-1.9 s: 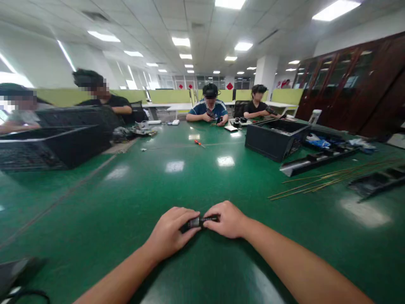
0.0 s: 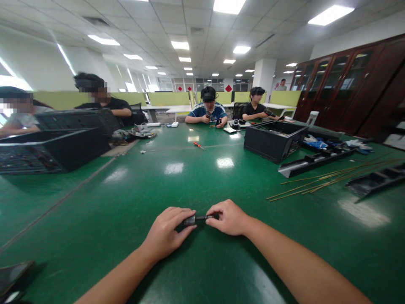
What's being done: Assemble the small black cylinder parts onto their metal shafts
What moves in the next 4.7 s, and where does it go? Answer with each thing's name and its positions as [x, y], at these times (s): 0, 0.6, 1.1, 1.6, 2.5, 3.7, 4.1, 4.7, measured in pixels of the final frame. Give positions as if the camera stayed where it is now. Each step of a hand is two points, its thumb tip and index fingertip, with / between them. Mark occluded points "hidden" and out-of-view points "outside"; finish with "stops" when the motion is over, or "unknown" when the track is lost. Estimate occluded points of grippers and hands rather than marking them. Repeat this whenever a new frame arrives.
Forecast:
metal shaft with grey cylindrical base: [191, 220] [176, 206] [103, 205] hidden hidden hidden hidden [199, 214]
small black cylinder part: [211, 217] [216, 208] [216, 209] hidden hidden hidden hidden hidden
left hand: [192, 226]/[195, 214] [180, 212]/[178, 201] [115, 203]/[110, 204] [123, 197]/[102, 185] unknown
right hand: [207, 222]/[205, 221] [212, 213]/[211, 211] [212, 214]/[210, 211] [208, 211]/[208, 218] [200, 215]/[196, 222] [199, 223]/[196, 224] [200, 223]/[196, 212] [212, 223]/[207, 206]

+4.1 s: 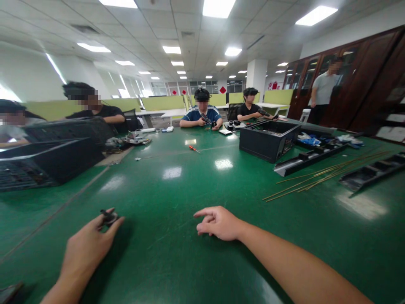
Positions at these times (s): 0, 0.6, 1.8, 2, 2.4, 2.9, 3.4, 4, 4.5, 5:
right hand: [196, 230]/[192, 218] [209, 228]/[203, 212] [205, 226]/[204, 222] [206, 224]/[205, 221] [207, 224]/[205, 220] [208, 223]/[206, 220] [208, 221]/[207, 219] [209, 220]/[207, 218] stops

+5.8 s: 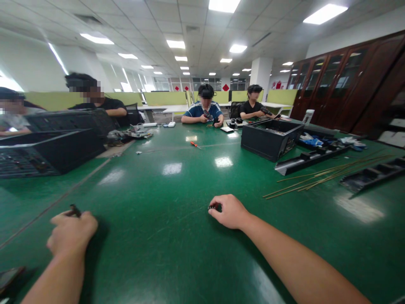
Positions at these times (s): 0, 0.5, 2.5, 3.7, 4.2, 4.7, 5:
metal shaft with grey cylindrical base: [74, 213] [73, 223] [74, 213] [189, 218] stops
small black cylinder part: [215, 206] [202, 210] hidden [208, 216] stops
left hand: [93, 202]/[69, 221] [157, 202]/[154, 189] [93, 209]/[85, 215] [192, 222]/[197, 212] [194, 225]/[198, 211] [194, 224]/[195, 214] [194, 224]/[195, 214]
right hand: [210, 212]/[209, 209] [202, 210]/[198, 214] [197, 228]/[192, 222] [197, 223]/[197, 217] stops

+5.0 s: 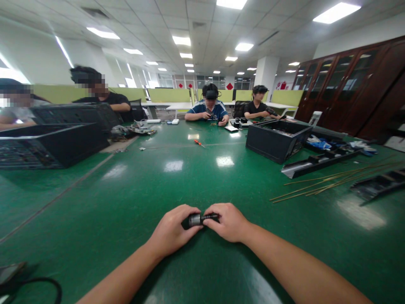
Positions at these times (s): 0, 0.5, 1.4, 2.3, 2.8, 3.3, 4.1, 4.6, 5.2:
metal shaft with grey cylindrical base: [195, 220] [194, 219] [194, 219] [194, 218] [192, 218] [191, 214] [188, 210] [119, 189] [107, 198]
left hand: [199, 225]/[200, 215] [198, 225]/[200, 215] [197, 223]/[200, 214] [197, 222]/[200, 214] [196, 221]/[199, 212] [194, 218]/[196, 209] [191, 216]/[194, 206] [123, 190]/[120, 187] unknown
right hand: [205, 222]/[203, 219] [205, 222]/[203, 219] [205, 221]/[204, 219] [206, 222]/[205, 218] [208, 220]/[206, 217] [210, 217]/[209, 213] stops

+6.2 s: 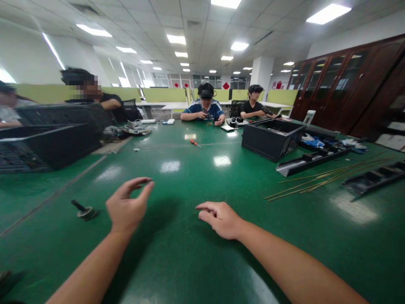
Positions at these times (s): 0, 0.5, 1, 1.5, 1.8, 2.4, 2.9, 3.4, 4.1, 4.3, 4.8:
metal shaft with grey cylindrical base: [85, 212] [85, 212] [147, 205] [180, 202] [194, 219] [194, 220] [193, 220] stops
right hand: [199, 216]/[195, 212] [198, 228]/[193, 215] [198, 229]/[193, 215] [204, 217]/[207, 189] [202, 230]/[199, 213] [203, 223]/[201, 221] [202, 223]/[201, 220] [203, 222]/[201, 220] [203, 222]/[202, 219] stops

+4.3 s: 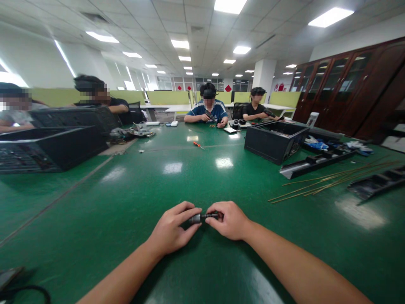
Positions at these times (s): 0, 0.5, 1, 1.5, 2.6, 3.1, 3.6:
metal shaft with grey cylindrical base: [196, 219] [195, 218] [194, 217] [193, 215] [174, 198] [136, 200] [100, 202]
left hand: [198, 223]/[204, 211] [197, 222]/[203, 211] [196, 222]/[201, 210] [195, 221]/[200, 208] [178, 202]/[177, 192] unknown

